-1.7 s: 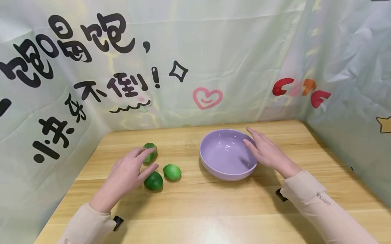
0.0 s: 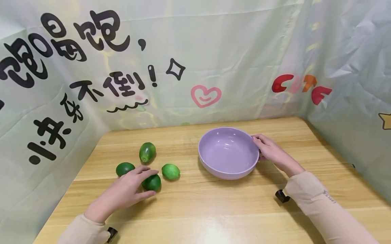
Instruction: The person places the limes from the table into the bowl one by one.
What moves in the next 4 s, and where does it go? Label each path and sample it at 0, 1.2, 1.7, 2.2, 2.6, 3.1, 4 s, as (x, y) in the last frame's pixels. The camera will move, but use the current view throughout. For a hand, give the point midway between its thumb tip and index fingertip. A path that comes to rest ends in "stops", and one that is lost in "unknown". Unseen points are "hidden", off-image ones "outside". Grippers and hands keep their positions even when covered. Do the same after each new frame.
large dark green lime: (152, 182) (154, 180) (154, 180) (150, 178) (148, 172) (153, 162) (174, 147)
left hand: (159, 184) (160, 179) (159, 179) (156, 177) (154, 172) (159, 163) (182, 148)

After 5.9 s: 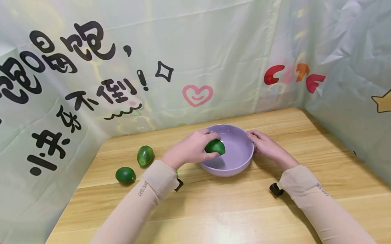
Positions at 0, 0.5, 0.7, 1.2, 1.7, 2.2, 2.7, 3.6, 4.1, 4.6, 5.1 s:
large dark green lime: (214, 148) (220, 152) (221, 154) (221, 159) stops
left hand: (223, 148) (229, 153) (229, 155) (229, 161) (229, 162) (228, 163) (229, 163) (226, 157) (216, 148) (204, 141) (193, 138)

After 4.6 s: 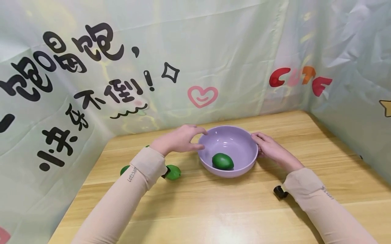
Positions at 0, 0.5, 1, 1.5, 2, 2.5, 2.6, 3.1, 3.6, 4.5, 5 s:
left hand: (209, 142) (197, 138) (182, 137) (172, 138) (165, 142) (162, 146) (161, 147) (160, 152) (160, 154) stops

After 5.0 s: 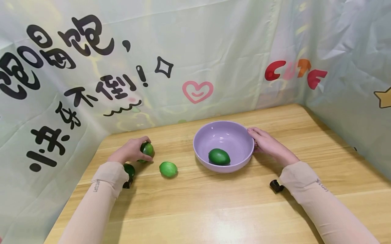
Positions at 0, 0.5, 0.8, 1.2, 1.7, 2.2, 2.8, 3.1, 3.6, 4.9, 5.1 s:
mottled yellow-green lime: (146, 152) (146, 152) (146, 151) (150, 147) (153, 142) (157, 138) (163, 134) (164, 132) (169, 128) (187, 125) (192, 125)
left hand: (154, 152) (154, 152) (155, 151) (158, 148) (161, 143) (165, 139) (171, 136) (173, 134) (177, 131) (195, 129) (199, 129)

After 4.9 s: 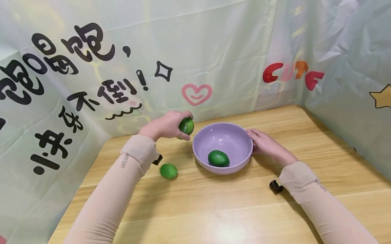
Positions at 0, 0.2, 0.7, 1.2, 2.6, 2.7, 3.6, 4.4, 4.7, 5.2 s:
mottled yellow-green lime: (186, 127) (190, 127) (199, 130) (206, 133) (213, 142) stops
left hand: (194, 131) (198, 131) (207, 133) (214, 137) (219, 142) (218, 142) (219, 143) (218, 143) (216, 141) (208, 134)

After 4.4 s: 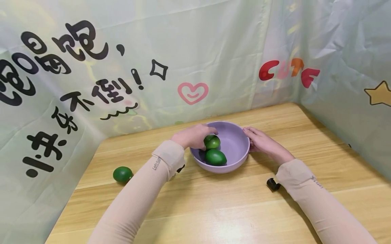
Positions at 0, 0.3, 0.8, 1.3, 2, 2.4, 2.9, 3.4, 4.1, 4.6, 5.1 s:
small dark green lime: (123, 175) (123, 175) (123, 175) (123, 175) (123, 175) (123, 175) (122, 173) (119, 174) (121, 174) (127, 167) (129, 161)
left hand: (215, 142) (213, 140) (205, 134) (181, 133) (151, 147) (139, 161) (132, 172) (128, 173) (130, 173) (135, 168) (137, 162)

